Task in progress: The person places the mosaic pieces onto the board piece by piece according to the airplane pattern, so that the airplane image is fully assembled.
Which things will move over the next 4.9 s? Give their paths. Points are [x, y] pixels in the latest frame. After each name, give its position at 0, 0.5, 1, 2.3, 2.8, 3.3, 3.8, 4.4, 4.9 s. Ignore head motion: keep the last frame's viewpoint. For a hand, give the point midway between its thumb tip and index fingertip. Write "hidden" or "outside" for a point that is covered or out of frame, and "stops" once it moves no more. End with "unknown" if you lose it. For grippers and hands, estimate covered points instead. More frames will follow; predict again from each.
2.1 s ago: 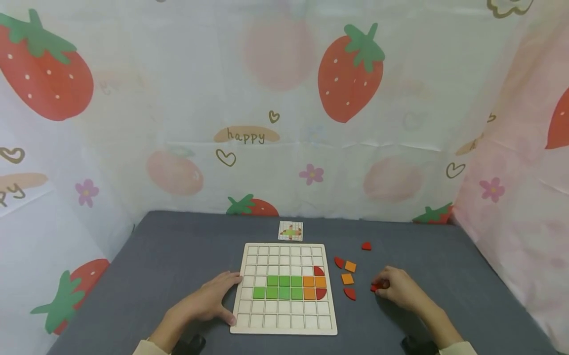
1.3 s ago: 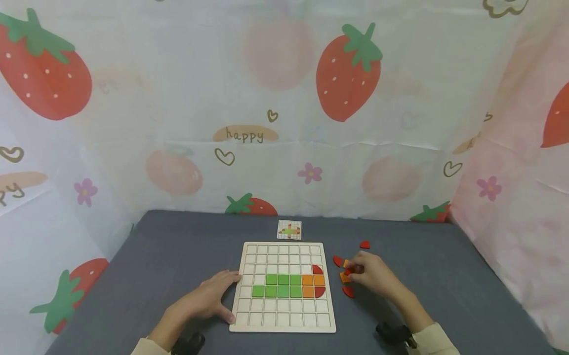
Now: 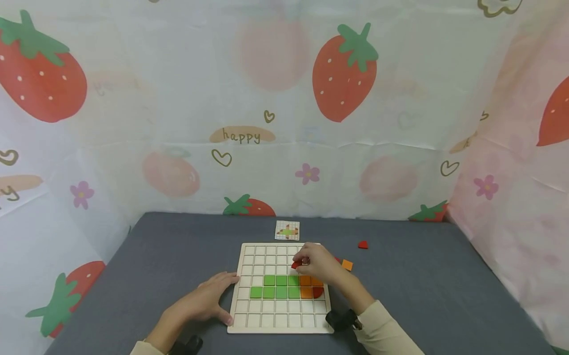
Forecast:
red quarter-circle tile: [297, 264] [280, 269] [267, 275] [256, 279] stops
right hand: [290, 260] [274, 265] [263, 269] [254, 275] [256, 275] [255, 273] [278, 267] [316, 251] [335, 241]

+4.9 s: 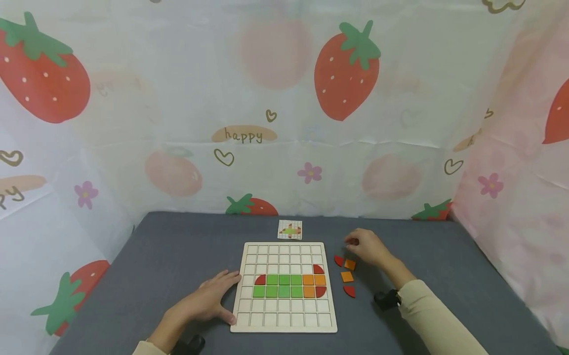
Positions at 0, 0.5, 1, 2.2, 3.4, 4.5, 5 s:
red quarter-circle tile: [366, 244] [366, 243] [366, 243] [363, 245] [339, 247] [294, 258] [273, 266]
right hand: [338, 240] [350, 238] [353, 240] [351, 242] [328, 243] [287, 255] [267, 263]

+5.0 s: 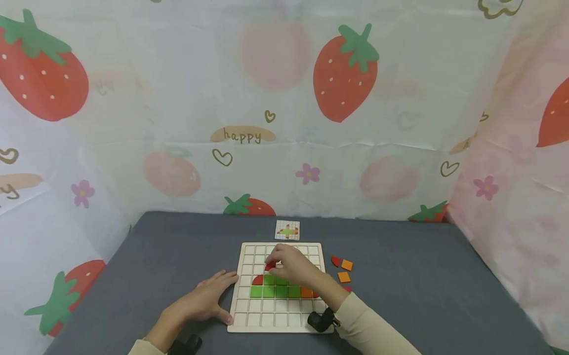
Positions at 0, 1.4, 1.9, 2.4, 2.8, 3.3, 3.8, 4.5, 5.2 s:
red quarter-circle tile: [270, 266] [242, 290] stops
right hand: [265, 263] [242, 284] [241, 287] [242, 287] [244, 278] [264, 256] [290, 239] [326, 247] [335, 253]

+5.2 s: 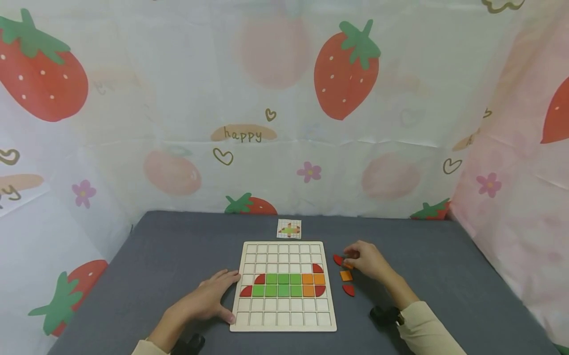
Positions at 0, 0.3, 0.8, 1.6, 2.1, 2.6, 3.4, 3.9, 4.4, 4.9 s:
orange square tile: [349, 264] [348, 263] [348, 263] [348, 263] [349, 262] [342, 260] [322, 260] [304, 261] [287, 264] [283, 267]
right hand: [337, 252] [337, 255] [339, 258] [338, 257] [339, 256] [332, 255] [314, 254] [296, 256] [281, 258] [277, 261]

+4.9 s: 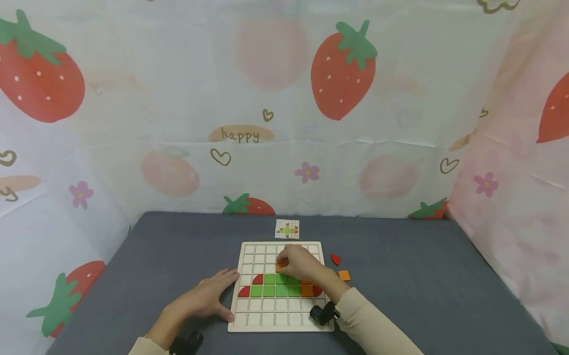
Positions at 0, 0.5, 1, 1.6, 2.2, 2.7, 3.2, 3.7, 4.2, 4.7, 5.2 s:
right hand: [275, 261] [275, 262] [275, 260] [295, 251] [313, 249] [323, 251] [324, 254] stops

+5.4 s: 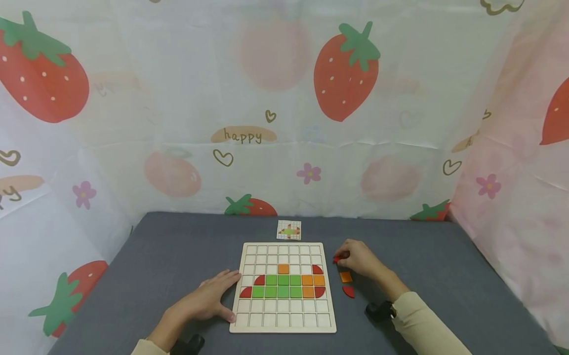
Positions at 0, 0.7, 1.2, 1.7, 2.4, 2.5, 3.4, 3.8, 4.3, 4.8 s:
red quarter-circle tile: [337, 259] [330, 252] [318, 249] [306, 251] [292, 254] [290, 255] [283, 258] stops
right hand: [329, 254] [322, 248] [310, 245] [300, 247] [286, 250] [284, 251] [278, 254] [279, 254] [281, 248] [296, 246]

